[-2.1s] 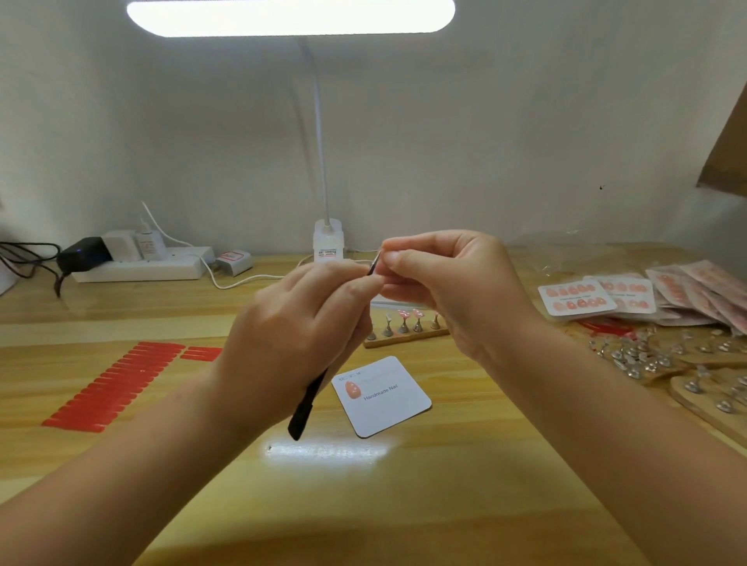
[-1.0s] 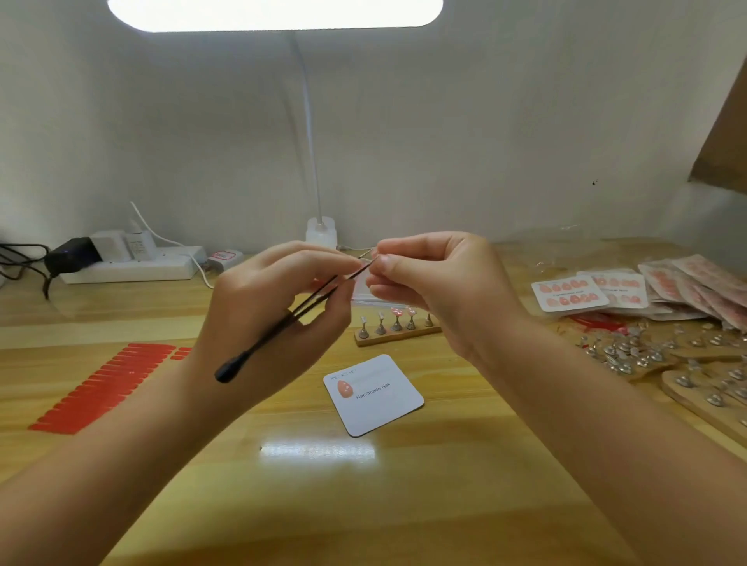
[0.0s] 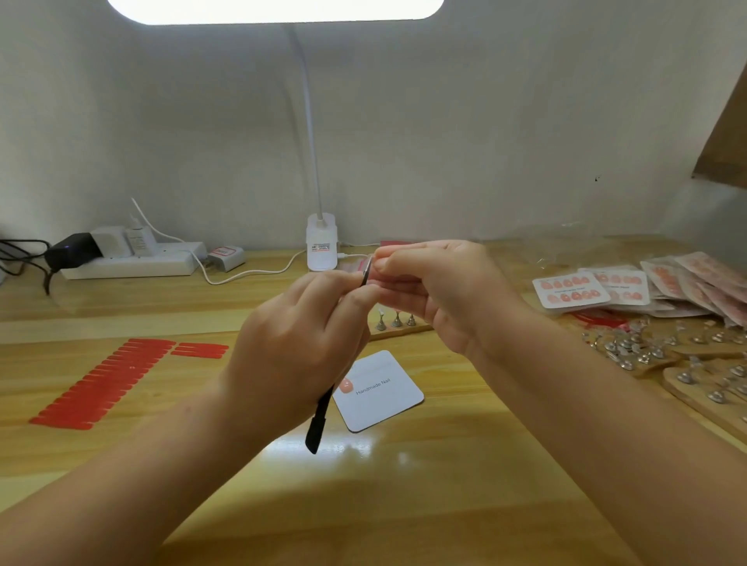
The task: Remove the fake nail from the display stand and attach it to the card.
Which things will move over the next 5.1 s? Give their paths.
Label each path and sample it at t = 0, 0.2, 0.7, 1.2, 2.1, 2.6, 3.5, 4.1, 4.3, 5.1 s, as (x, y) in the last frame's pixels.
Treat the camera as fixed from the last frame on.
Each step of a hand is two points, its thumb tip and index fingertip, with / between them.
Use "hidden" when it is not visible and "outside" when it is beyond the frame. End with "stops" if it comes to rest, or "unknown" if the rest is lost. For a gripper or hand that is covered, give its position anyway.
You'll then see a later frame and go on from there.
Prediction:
black tweezers: (328, 391) (329, 393) (290, 352) (290, 328) hidden hidden hidden hidden hidden (291, 361)
white Handmade Nail card: (377, 391) (377, 391) (377, 391) (377, 391) (377, 391) (377, 391) (373, 392) (384, 340) (378, 307) (354, 263)
pink fake nail: (372, 259) (373, 257) (398, 275) (378, 277) (366, 281) (355, 280) (346, 302) (344, 309) (341, 294) (317, 214)
left hand: (358, 288)/(367, 290) (345, 291)/(360, 281) (312, 258)/(332, 244) (294, 325)/(314, 303) (361, 296)/(364, 266) (362, 294)/(364, 256) (343, 311)/(352, 289) (345, 321)/(350, 293) (339, 301)/(341, 276) (308, 217)/(311, 188)
right hand: (377, 272)/(372, 267) (376, 271)/(372, 265) (394, 287)/(392, 286) (371, 279)/(378, 274) (362, 287)/(349, 286) (357, 275)/(338, 288) (370, 425)/(369, 347) (376, 370)/(385, 307) (381, 327)/(373, 307) (349, 274)/(336, 244)

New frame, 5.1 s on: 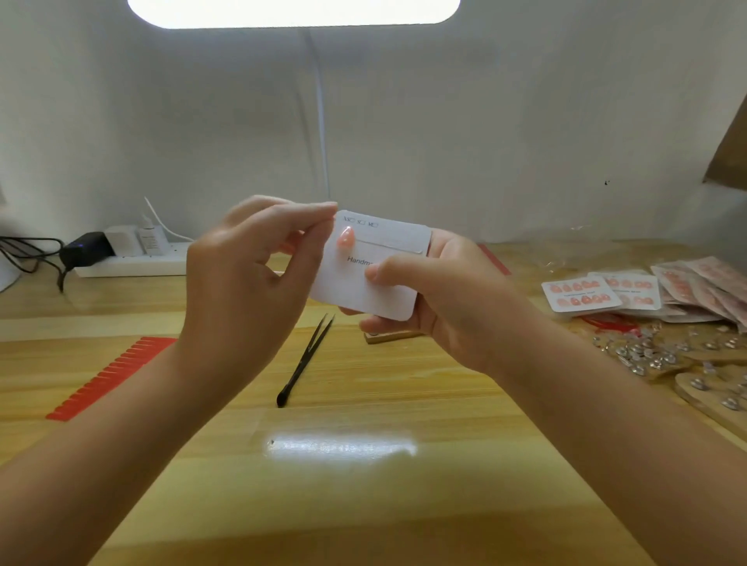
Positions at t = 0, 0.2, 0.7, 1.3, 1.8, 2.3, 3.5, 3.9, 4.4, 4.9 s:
white Handmade Nail card: (370, 265) (369, 267) (368, 270) (366, 272) (369, 272) (374, 269) (383, 289) (387, 287) (382, 291) (383, 303)
pink fake nail: (334, 216) (345, 230) (352, 244) (348, 242) (356, 244) (365, 243) (377, 266) (377, 261) (376, 268) (375, 277)
left hand: (324, 219)/(328, 190) (333, 234)/(340, 222) (338, 246)/(327, 244) (334, 244)/(321, 251) (340, 246)/(334, 245) (325, 224)/(342, 239) (342, 238)/(357, 255) (346, 237)/(362, 253) (341, 244)/(356, 255) (365, 274)/(362, 267)
right hand: (364, 275)/(350, 245) (360, 280)/(353, 245) (350, 286)/(354, 247) (349, 286)/(346, 247) (355, 282)/(353, 242) (369, 276)/(365, 246) (384, 240)/(375, 275) (372, 265)/(377, 259) (387, 250)/(373, 276) (384, 239)/(385, 286)

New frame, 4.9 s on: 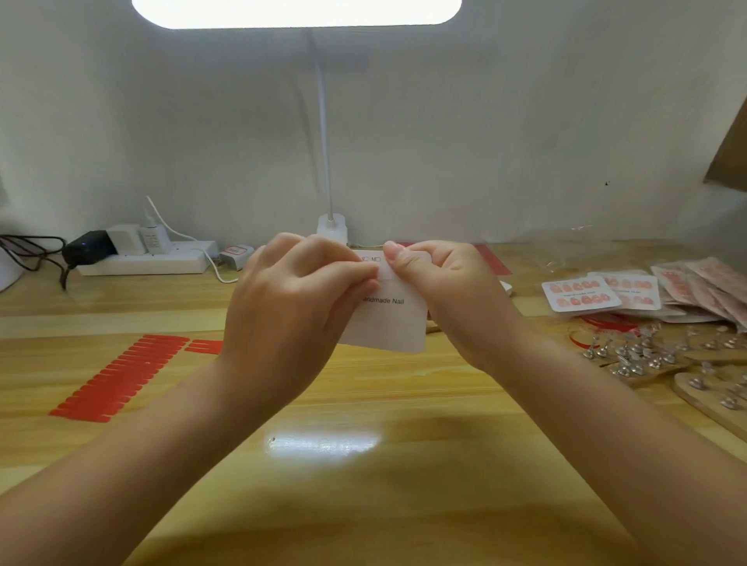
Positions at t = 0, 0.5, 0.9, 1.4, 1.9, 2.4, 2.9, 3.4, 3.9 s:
white Handmade Nail card: (384, 301) (383, 298) (389, 288) (393, 295) (397, 361) (411, 406) stops
pink fake nail: (377, 275) (375, 272) (381, 264) (381, 274) (386, 343) (393, 392) stops
left hand: (367, 273)/(363, 266) (367, 269)/(365, 263) (367, 255)/(368, 220) (367, 267)/(366, 265) (378, 322)/(363, 304) (377, 333)/(365, 304) (398, 354)/(378, 298) (398, 355)/(381, 300) (400, 359)/(399, 333)
right hand: (385, 239)/(386, 285) (391, 240)/(378, 280) (401, 229)/(381, 264) (377, 277)/(388, 264) (401, 271)/(405, 301) (415, 311)/(425, 326) (410, 311)/(409, 318) stops

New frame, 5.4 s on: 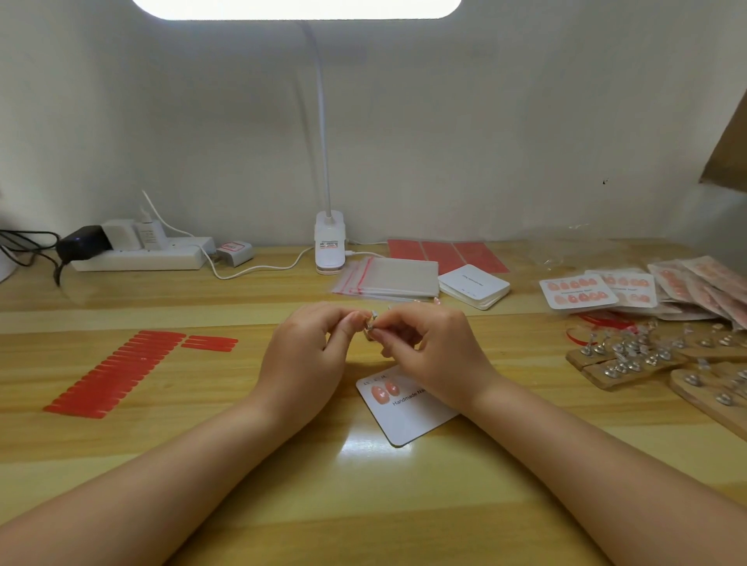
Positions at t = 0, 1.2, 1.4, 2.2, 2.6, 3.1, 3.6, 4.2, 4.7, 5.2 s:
pink fake nail: (363, 316) (347, 306) (344, 305) (345, 281) (334, 256) (347, 285) (349, 309) (363, 312) (368, 314) (366, 302)
small metal nail holder peg: (370, 326) (356, 313) (354, 312) (369, 321) (378, 306) (418, 293) (407, 316) hidden hidden hidden
left hand: (356, 314)/(369, 314) (346, 291)/(345, 304) (344, 291)/(334, 304) (342, 271)/(337, 286) (332, 246)/(342, 266) (345, 274)/(354, 294) (349, 301)/(358, 319) (360, 306)/(374, 315) (367, 314)/(377, 318) (363, 300)/(367, 310)
right hand: (373, 329)/(371, 328) (366, 322)/(361, 323) (365, 316)/(359, 320) (370, 318)/(372, 321) (374, 302)/(381, 318) (409, 299)/(410, 299) (397, 314)/(402, 324) (363, 314)/(367, 324) (369, 319)/(369, 324) (368, 301)/(366, 306)

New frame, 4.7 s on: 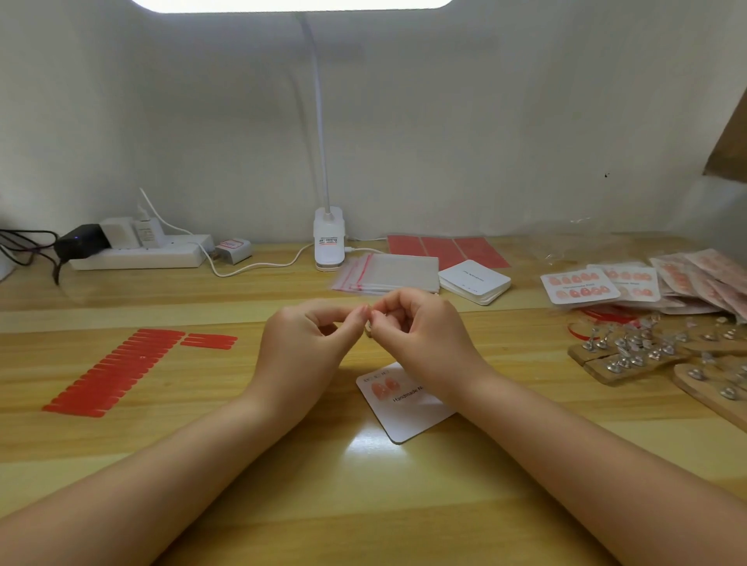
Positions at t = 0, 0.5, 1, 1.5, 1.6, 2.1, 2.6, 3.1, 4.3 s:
black tweezers: hidden hidden hidden (311, 332) (314, 326) (315, 248) (331, 281) (342, 246) (273, 271)
pink fake nail: (368, 310) (365, 298) (357, 276) (374, 275) (374, 277) (378, 274) (379, 274) (391, 254) (384, 249)
left hand: (367, 310)/(377, 314) (362, 296)/(366, 306) (361, 284)/(380, 294) (326, 326)/(308, 331) (316, 325)/(311, 330) (330, 256)/(331, 253) (374, 286)/(383, 270) (354, 243)/(356, 224) (319, 267)/(338, 248)
right hand: (369, 315)/(369, 320) (368, 297)/(365, 302) (362, 280)/(356, 278) (372, 282)/(373, 278) (371, 286)/(375, 281) (382, 273)/(373, 282) (375, 272)/(368, 295) (402, 252)/(378, 258) (386, 254)/(374, 264)

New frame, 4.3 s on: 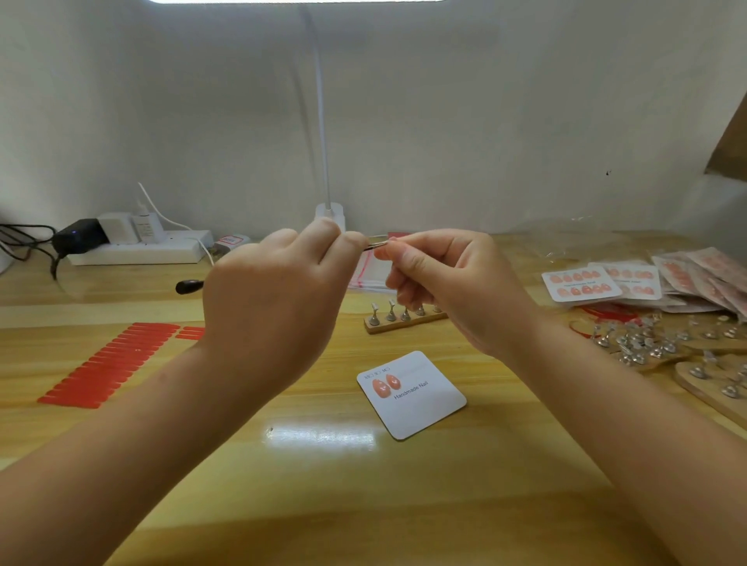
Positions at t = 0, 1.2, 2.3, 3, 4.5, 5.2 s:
black tweezers: (274, 266) (286, 275) (288, 284) (286, 292) hidden (245, 391)
pink fake nail: (386, 245) (386, 244) (385, 269) (385, 276) (378, 300) (367, 312)
left hand: (321, 263)/(340, 244) (342, 244)/(341, 251) (349, 261)/(345, 269) (325, 278)/(334, 280) (374, 311)/(380, 278) (371, 320)/(371, 301)
right hand: (388, 251)/(376, 260) (386, 251)/(376, 266) (387, 274)/(379, 289) (388, 278)/(380, 299) (369, 305)/(359, 320) (405, 304)/(417, 325)

